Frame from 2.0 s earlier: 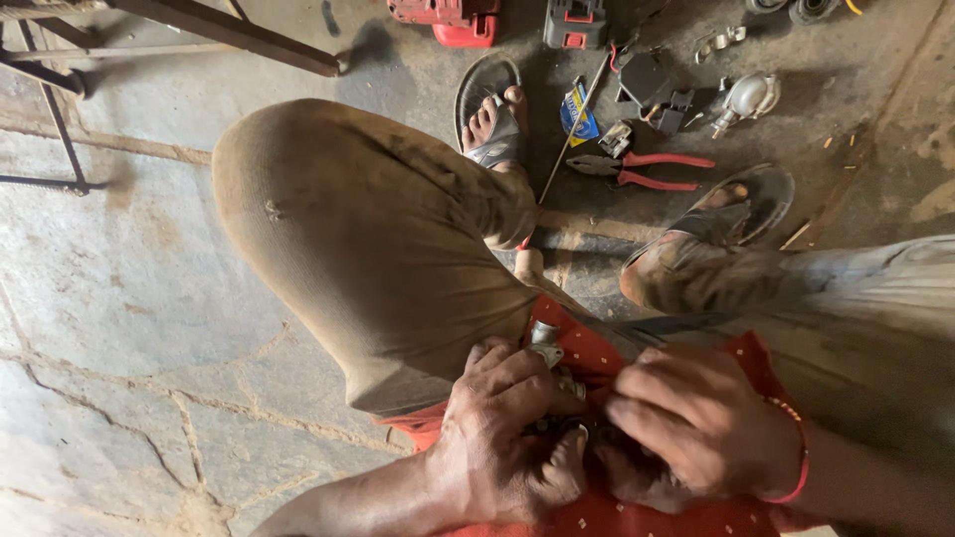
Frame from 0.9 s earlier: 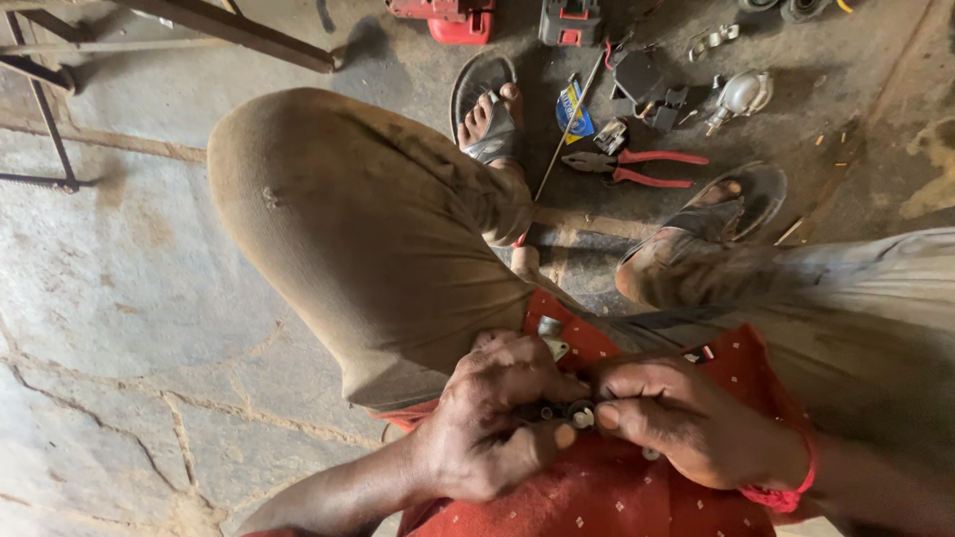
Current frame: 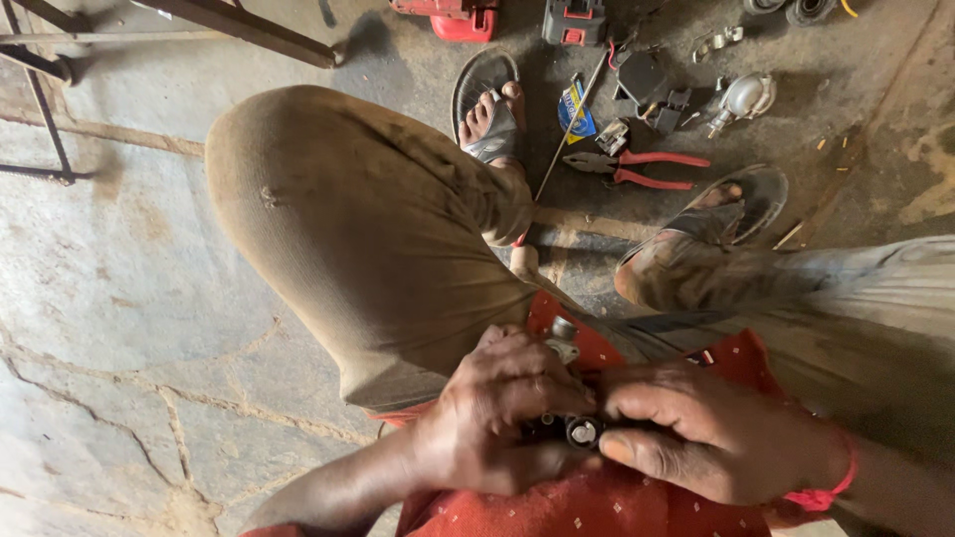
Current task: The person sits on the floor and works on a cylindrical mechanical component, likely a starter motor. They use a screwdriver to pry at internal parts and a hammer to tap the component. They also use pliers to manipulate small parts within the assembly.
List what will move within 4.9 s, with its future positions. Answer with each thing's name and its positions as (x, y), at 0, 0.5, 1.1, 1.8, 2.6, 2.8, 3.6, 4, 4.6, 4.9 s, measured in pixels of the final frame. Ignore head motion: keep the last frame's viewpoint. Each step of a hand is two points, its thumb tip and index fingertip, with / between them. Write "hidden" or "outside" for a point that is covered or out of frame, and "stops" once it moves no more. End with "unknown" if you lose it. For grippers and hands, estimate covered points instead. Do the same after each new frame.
small metal carburetor assembly: (561, 406) (565, 404) (573, 386) (557, 384) (580, 343) (591, 331) (577, 251) (639, 230) (467, 269) (486, 262)
red-handled pliers: (624, 167) (624, 167) (624, 167) (624, 167) (624, 167) (624, 167) (624, 167) (654, 141) (725, 79) (791, 220)
left hand: (578, 463)/(589, 408) (576, 429)/(575, 407) (585, 384)/(581, 378) (557, 411)/(571, 361) (618, 310)/(620, 272) (649, 295)/(660, 248) (589, 271)/(606, 198) (630, 297)/(664, 236) (532, 337)/(491, 299) (539, 299)/(501, 266)
right hand: (616, 448)/(622, 443) (612, 467)/(606, 451) (608, 443)/(623, 395) (600, 432)/(595, 386) (637, 276)/(622, 275) (676, 249)/(652, 246) (661, 127)/(674, 100) (616, 142)/(624, 121) (730, 155)/(745, 87) (639, 320)/(723, 199)

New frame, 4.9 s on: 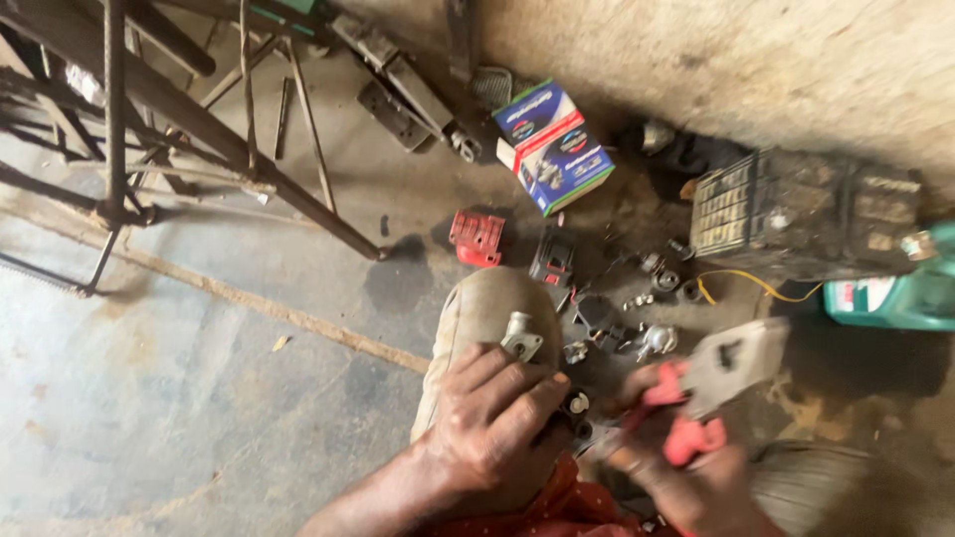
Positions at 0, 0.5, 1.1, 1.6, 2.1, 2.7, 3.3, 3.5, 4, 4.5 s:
red-handled pliers: (701, 397) (687, 429) (692, 409) (644, 403) (655, 440) (826, 502) (644, 425) (697, 452) (760, 506) (642, 448)
left hand: (567, 419)/(562, 381) (565, 446)/(558, 374) (570, 426)/(568, 373) (560, 429)/(563, 379) (573, 420)/(570, 374) stops
right hand: (620, 456)/(664, 378) (597, 446)/(619, 393) (617, 442)/(643, 375) (615, 433)/(623, 364) (668, 472)/(674, 423) (702, 467)/(746, 422) (637, 461)/(667, 391) (656, 470)/(693, 428) (665, 478)/(712, 444) (678, 469)/(704, 437)

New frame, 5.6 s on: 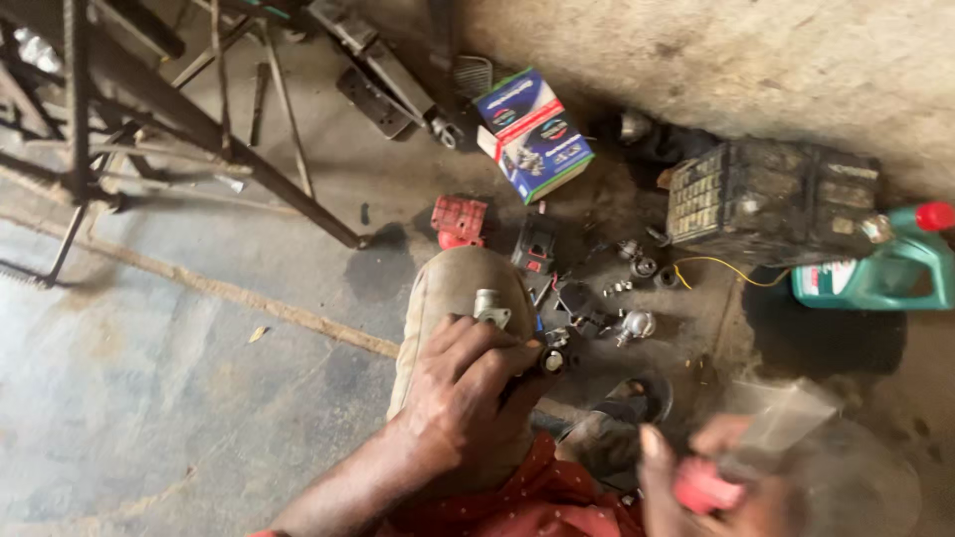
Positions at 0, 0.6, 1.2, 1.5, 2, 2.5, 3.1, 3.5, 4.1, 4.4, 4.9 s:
red-handled pliers: (731, 465) (632, 404) (595, 406) (680, 370) (730, 375) (614, 384) (632, 382) (620, 391) (704, 419) (625, 398) (615, 396)
left hand: (545, 382)/(534, 356) (547, 379)/(525, 352) (549, 375)/(534, 353) (552, 384)/(533, 352) (547, 386)/(541, 331) (544, 380)/(539, 334) (553, 378)/(542, 346) (554, 375)/(541, 346) (558, 383)/(553, 353) (558, 381)/(543, 349) (549, 380)/(538, 350)
right hand: (637, 416)/(683, 392) (624, 425)/(655, 357) (605, 430)/(607, 353) (649, 449)/(677, 363) (675, 437)/(675, 398) (626, 442)/(645, 356) (625, 425)/(648, 355) (626, 442)/(616, 420) (673, 445)/(699, 385) (632, 464)/(648, 406) (635, 457)/(652, 392)

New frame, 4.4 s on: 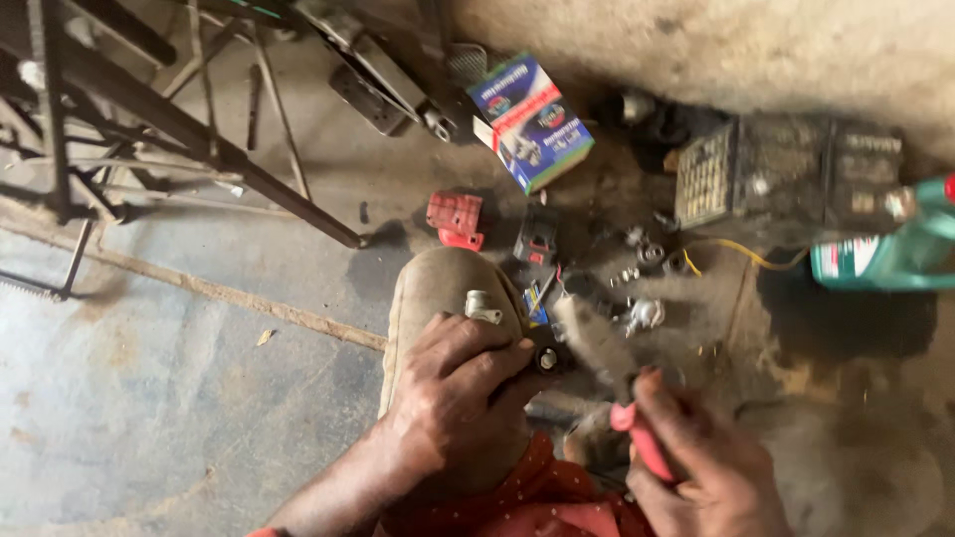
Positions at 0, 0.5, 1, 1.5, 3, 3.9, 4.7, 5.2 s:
small metal carburetor assembly: (516, 345) (514, 349) (514, 347) (518, 349) (508, 352) (449, 352) (419, 347) (430, 327)
red-handled pliers: (627, 397) (618, 395) (636, 405) (760, 434) (614, 389) (591, 420) hidden hidden
left hand: (551, 385)/(534, 354) (542, 384)/(527, 355) (538, 387)/(526, 363) (547, 385)/(525, 362) (539, 403)/(525, 346) (466, 385)/(453, 315) (454, 341)/(405, 306) (446, 327)/(416, 280)
right hand: (636, 464)/(649, 406) (640, 456)/(655, 390) (626, 443)/(636, 391) (644, 434)/(670, 368) (644, 466)/(635, 366) (601, 394)/(585, 394) unknown

